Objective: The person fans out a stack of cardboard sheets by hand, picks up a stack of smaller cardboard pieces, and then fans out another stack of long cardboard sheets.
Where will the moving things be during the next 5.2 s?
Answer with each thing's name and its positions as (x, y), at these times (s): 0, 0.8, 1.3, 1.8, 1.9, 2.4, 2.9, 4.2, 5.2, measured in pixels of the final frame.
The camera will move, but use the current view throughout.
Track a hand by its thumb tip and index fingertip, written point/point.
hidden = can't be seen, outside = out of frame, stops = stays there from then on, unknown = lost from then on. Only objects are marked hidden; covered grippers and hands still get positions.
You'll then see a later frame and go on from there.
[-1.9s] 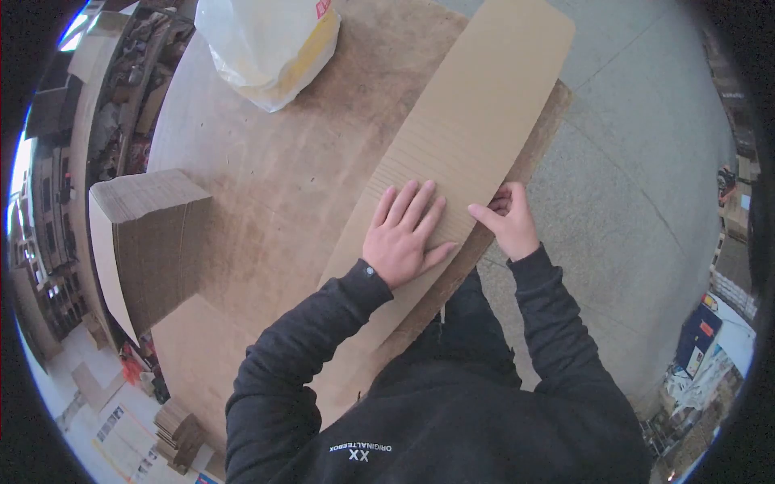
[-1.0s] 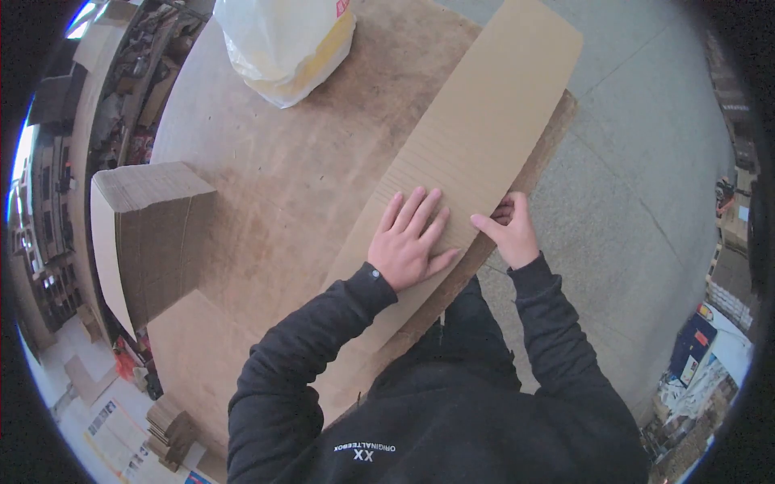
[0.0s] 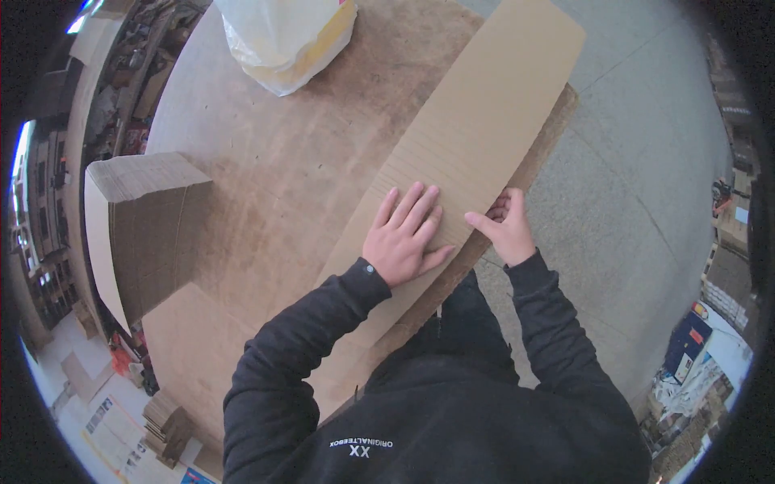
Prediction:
stack of long cardboard sheets: (452, 163) (444, 172) (441, 174) (439, 176) (440, 177) (435, 178) (434, 182) (430, 188) (468, 163)
left hand: (453, 248)/(438, 212) (444, 264)/(435, 217) (440, 265)/(430, 223) (438, 269)/(429, 231) (437, 269)/(428, 232) (434, 272)/(425, 233) (431, 273)/(419, 240) (425, 278)/(408, 252) (415, 251)/(415, 244)
right hand: (468, 215)/(494, 195) (462, 222)/(489, 203) (461, 222)/(488, 203) (455, 231)/(484, 209) (455, 231)/(484, 209) (447, 241)/(477, 217) (447, 241)/(476, 217) (442, 249)/(474, 221) (545, 148)/(543, 150)

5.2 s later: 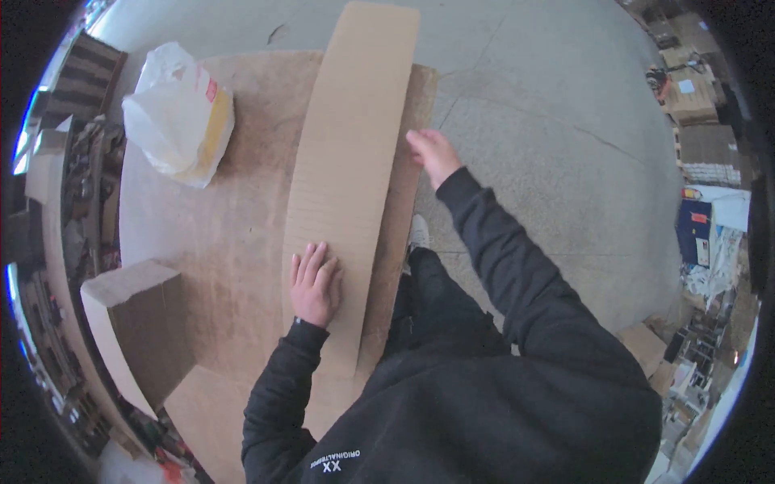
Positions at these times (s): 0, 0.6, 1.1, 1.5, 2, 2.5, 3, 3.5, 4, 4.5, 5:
stack of long cardboard sheets: (344, 184) (333, 207) (336, 202) (332, 198) (333, 199) (327, 209) (260, 387) stops
left hand: (337, 272)/(334, 266) (337, 277)/(281, 237) (313, 268)/(277, 230) (308, 265)/(284, 225) (310, 266)/(283, 225) (309, 266)/(276, 226) (373, 383)/(371, 379) (433, 396)/(429, 392) (406, 434)/(403, 437) (153, 438)/(158, 428) (123, 402)/(139, 392)
right hand: (405, 137)/(415, 138) (352, 272)/(391, 219) (350, 275)/(384, 226) (352, 272)/(386, 227) (352, 274)/(384, 227) (360, 270)/(381, 227) (435, 353)/(438, 345) (462, 312)/(456, 305) (423, 379)/(426, 373) (122, 335)/(118, 309) (100, 324)/(107, 306)

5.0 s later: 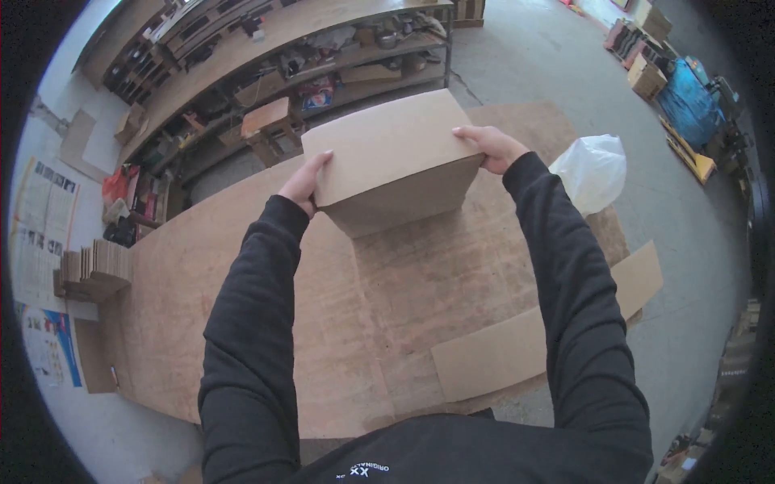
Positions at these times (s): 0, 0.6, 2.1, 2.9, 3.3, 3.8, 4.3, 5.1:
stack of short cardboard pieces: (390, 145) (401, 187) (385, 318) (405, 311) (413, 355) hidden hidden (399, 324)
left hand: (327, 148)/(327, 169) (321, 207)/(312, 182) (310, 332)/(289, 315) (371, 348)/(343, 305) (364, 358)/(342, 318) (363, 371)/(337, 317) (368, 344)/(350, 299) (368, 350)/(341, 303)
right hand: (450, 130)/(453, 135) (502, 164)/(487, 137) (446, 317)/(452, 260) (493, 331)/(480, 286) (517, 282)/(494, 184) unknown

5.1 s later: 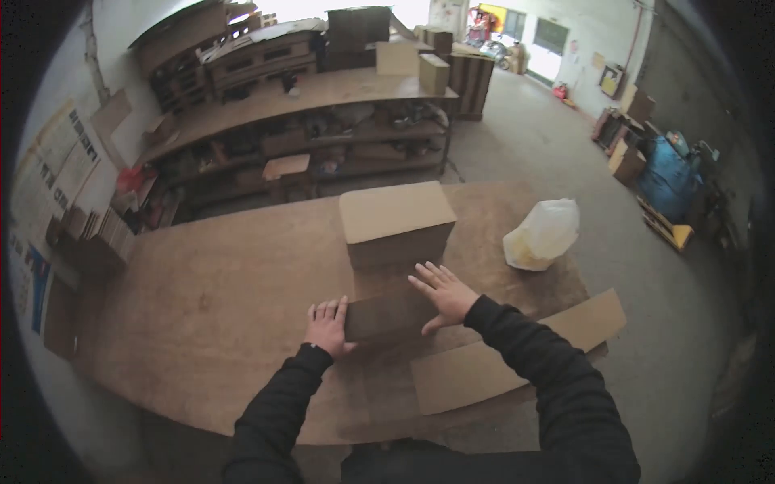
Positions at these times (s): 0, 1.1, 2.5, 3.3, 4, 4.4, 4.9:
stack of short cardboard pieces: (387, 317) (381, 318) (259, 372) (260, 379) (258, 379) (258, 380) (251, 384)
left hand: (357, 346)/(342, 301) (352, 351)/(334, 316) (234, 393)/(226, 354) (232, 392)/(229, 361) (239, 398)/(229, 363) (237, 399)/(231, 366) (233, 400)/(231, 369)
right hand: (422, 324)/(411, 271) (413, 330)/(413, 285) (283, 392)/(284, 354) (280, 404)/(285, 359) (275, 400)/(280, 357) (276, 403)/(281, 362) (265, 408)/(266, 365)

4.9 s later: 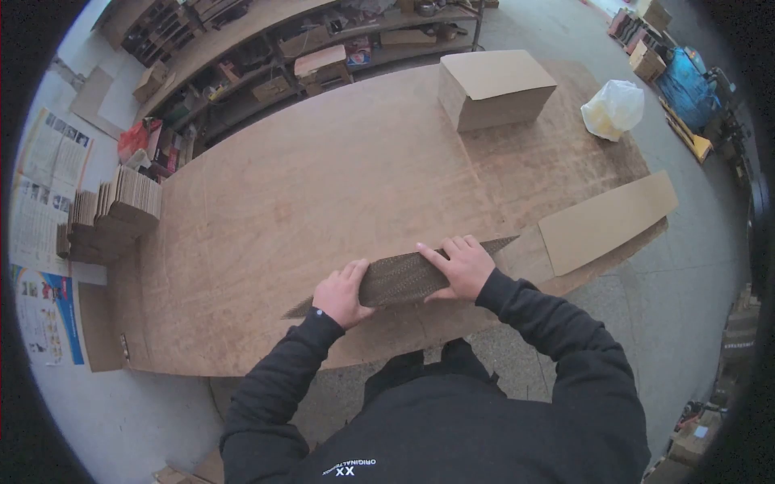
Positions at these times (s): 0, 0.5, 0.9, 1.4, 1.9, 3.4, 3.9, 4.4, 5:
stack of short cardboard pieces: (402, 278) (399, 280) (401, 280) (401, 285) (414, 285) (428, 278) (432, 267) (399, 226) (368, 247)
left hand: (377, 309)/(366, 269) (378, 310)/(364, 263) (381, 306)/(367, 266) (392, 315)/(381, 259) (409, 306)/(406, 255) (408, 306)/(406, 261) (399, 298)/(398, 251) (365, 264)/(348, 213) (334, 275)/(327, 241)
right hand: (427, 303)/(421, 246) (421, 303)/(415, 248) (416, 301)/(422, 246) (413, 306)/(416, 255) (416, 304)/(417, 254) (498, 234)/(498, 239) (536, 262)/(539, 269) (500, 239)/(501, 239) (503, 240)/(504, 241)

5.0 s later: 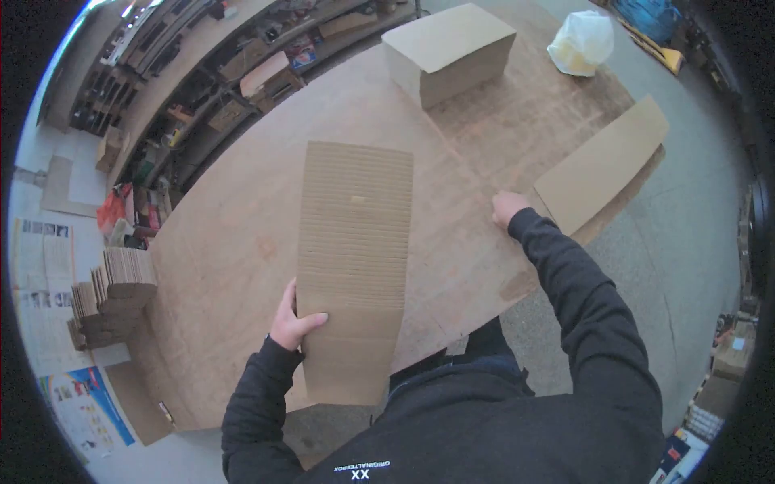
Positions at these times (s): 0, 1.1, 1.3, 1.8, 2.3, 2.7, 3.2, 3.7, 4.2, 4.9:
stack of short cardboard pieces: (354, 272) (563, 315) (582, 312) (601, 306) (615, 309) (625, 310) (625, 304) (616, 306) stops
left hand: (326, 316)/(311, 276) (509, 336)/(511, 271) (538, 341)/(534, 276) (566, 335)/(557, 276) (561, 342)/(558, 275) (567, 346)/(571, 279) (572, 345)/(571, 279) (563, 347)/(561, 278) (562, 347)/(560, 278) (557, 348)/(553, 278)
right hand: (499, 214)/(500, 213) (619, 287)/(617, 283) (627, 285)/(626, 280) (640, 280)/(640, 280) (650, 295)/(649, 289) (662, 294)/(655, 298) (659, 288)/(656, 293) (648, 287)/(647, 294) stops

